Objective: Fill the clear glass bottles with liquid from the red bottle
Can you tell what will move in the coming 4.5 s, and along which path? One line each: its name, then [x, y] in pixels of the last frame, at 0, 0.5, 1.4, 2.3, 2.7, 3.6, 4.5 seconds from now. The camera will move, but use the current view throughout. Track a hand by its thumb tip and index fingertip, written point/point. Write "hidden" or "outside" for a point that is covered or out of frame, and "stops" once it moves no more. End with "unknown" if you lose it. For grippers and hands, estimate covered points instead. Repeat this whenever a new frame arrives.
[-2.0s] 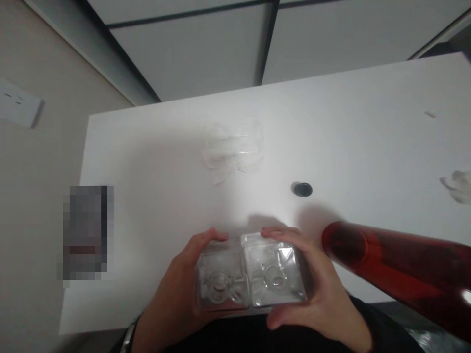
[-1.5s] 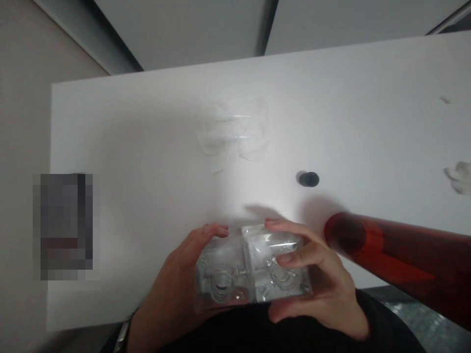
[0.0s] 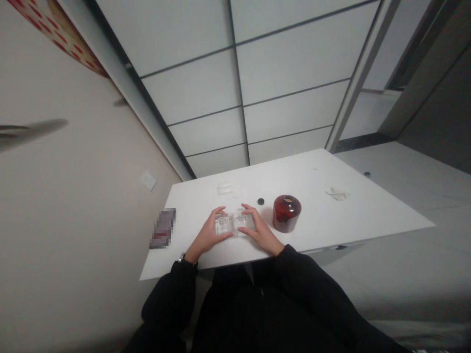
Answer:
clear square glass bottle: [224, 225] [219, 217] stops
clear square glass bottle: [244, 223] [239, 215] [235, 211] stops
white spray pump with tube: [224, 186] [224, 186] [224, 186] [224, 186] [222, 187] [211, 179] [206, 196]
left hand: [233, 233]/[225, 208] [228, 225]/[220, 199] [228, 222]/[222, 198] [220, 184]/[221, 182] [224, 183]/[223, 180] [214, 182]/[213, 178] [207, 201]/[214, 192]
right hand: [238, 229]/[242, 216] [233, 223]/[239, 206] [231, 219]/[237, 205] [227, 227]/[233, 200] [227, 225]/[233, 199] [227, 222]/[233, 200] [228, 221]/[232, 200]

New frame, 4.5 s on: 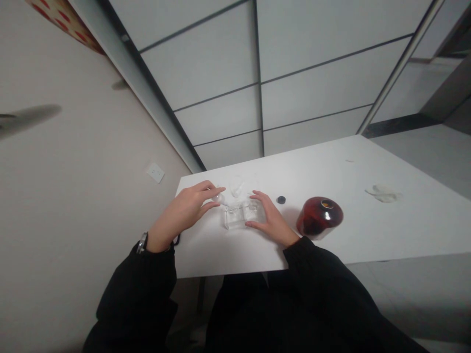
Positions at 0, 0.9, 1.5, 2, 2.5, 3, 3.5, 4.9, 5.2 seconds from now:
white spray pump with tube: [219, 197] [231, 206] stops
left hand: [220, 202]/[228, 191] [245, 222]/[226, 198] [246, 224]/[229, 198] [245, 222]/[230, 199] [243, 222]/[231, 200] [246, 224]/[232, 202] stops
right hand: [244, 223]/[248, 199] [241, 229]/[239, 202] [241, 231]/[236, 204] [239, 233]/[236, 209] [240, 237]/[236, 220] [245, 217]/[248, 219] [241, 229]/[241, 228] [239, 225]/[239, 222] [240, 226]/[239, 224]

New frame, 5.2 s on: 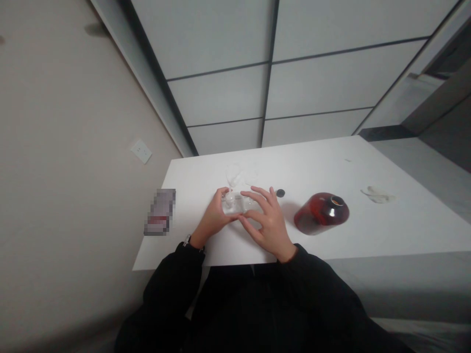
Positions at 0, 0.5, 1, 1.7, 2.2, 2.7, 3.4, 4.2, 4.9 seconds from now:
left hand: [243, 214]/[229, 191] [241, 213]/[230, 191] [243, 215]/[230, 192] [244, 218]/[229, 189] [242, 214]/[230, 188] [244, 213]/[236, 193] [232, 201]/[234, 194] stops
right hand: [238, 216]/[237, 214] [246, 207]/[237, 197] [250, 210]/[241, 213] [238, 223]/[239, 210] [255, 210]/[254, 203] [251, 212]/[250, 208] [246, 214]/[258, 196] [246, 214]/[256, 196] [243, 220]/[236, 208]

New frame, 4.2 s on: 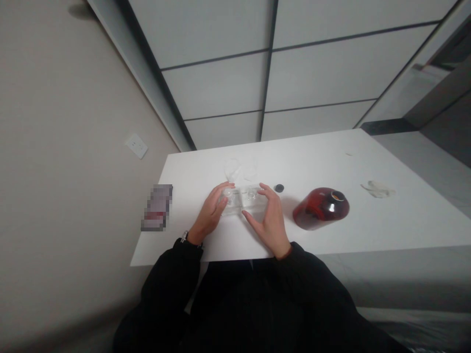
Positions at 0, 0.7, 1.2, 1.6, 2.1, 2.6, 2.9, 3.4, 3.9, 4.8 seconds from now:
left hand: [228, 198]/[234, 188] [227, 198]/[221, 183] [235, 202]/[215, 173] [233, 201]/[216, 173] [231, 200]/[221, 175] [233, 200]/[222, 177] [232, 200]/[223, 175] [242, 211]/[224, 175] [245, 212]/[225, 172] [238, 170]/[229, 173]
right hand: [244, 210]/[255, 192] [241, 216]/[234, 204] [242, 216]/[234, 204] [243, 215]/[235, 204] [241, 215]/[235, 204] [242, 214]/[235, 204] [242, 214]/[235, 204] [248, 210]/[242, 199] [246, 209]/[255, 203] [265, 200]/[262, 214]

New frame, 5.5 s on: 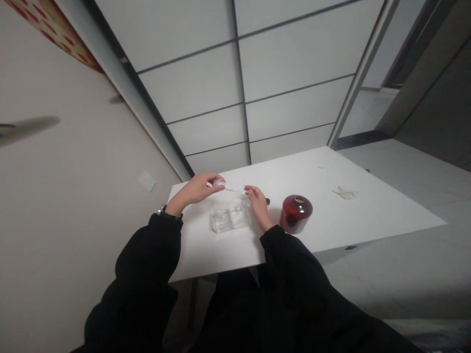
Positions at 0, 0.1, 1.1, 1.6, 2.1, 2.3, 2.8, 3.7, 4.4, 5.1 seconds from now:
large red bottle: [296, 214] [296, 214] [296, 214] [296, 214] [296, 214] [296, 214] [296, 214] [296, 214] [296, 214] [286, 209]
white spray pump with tube: [222, 186] [227, 193] [236, 199] [236, 202] [237, 203] [235, 203] [236, 204] [238, 207] [231, 211] [230, 212]
left hand: [226, 187]/[224, 185] [230, 195]/[228, 191] [233, 205]/[250, 202] [239, 209]/[250, 184] [237, 209]/[243, 182] [230, 211]/[242, 184] [241, 208]/[247, 192] [237, 223]/[224, 191] [227, 222]/[210, 191] [228, 222]/[210, 191]
right hand: [250, 189]/[246, 188] [251, 187]/[246, 187] [238, 198]/[234, 203] [238, 199]/[236, 202] [239, 200]/[236, 202] [238, 199]/[236, 202] [238, 199]/[236, 202] [233, 212]/[235, 208] [241, 223]/[242, 207] [280, 221]/[298, 195]

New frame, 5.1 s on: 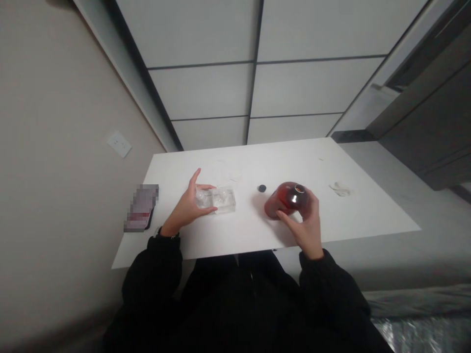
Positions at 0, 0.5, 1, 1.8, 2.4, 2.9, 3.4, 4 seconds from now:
large red bottle: [287, 201] [260, 191] [256, 190] stops
small black cap: [262, 188] hidden hidden [269, 172] [260, 181] stops
left hand: [218, 206]/[199, 168] [225, 209]/[205, 167] [226, 211]/[207, 168] stops
right hand: [276, 211]/[301, 186] [256, 207]/[269, 178] [262, 191]/[257, 187] [268, 178]/[272, 174] [259, 184]/[263, 180] [257, 186]/[260, 175] [259, 185]/[260, 176] [258, 184]/[252, 182]

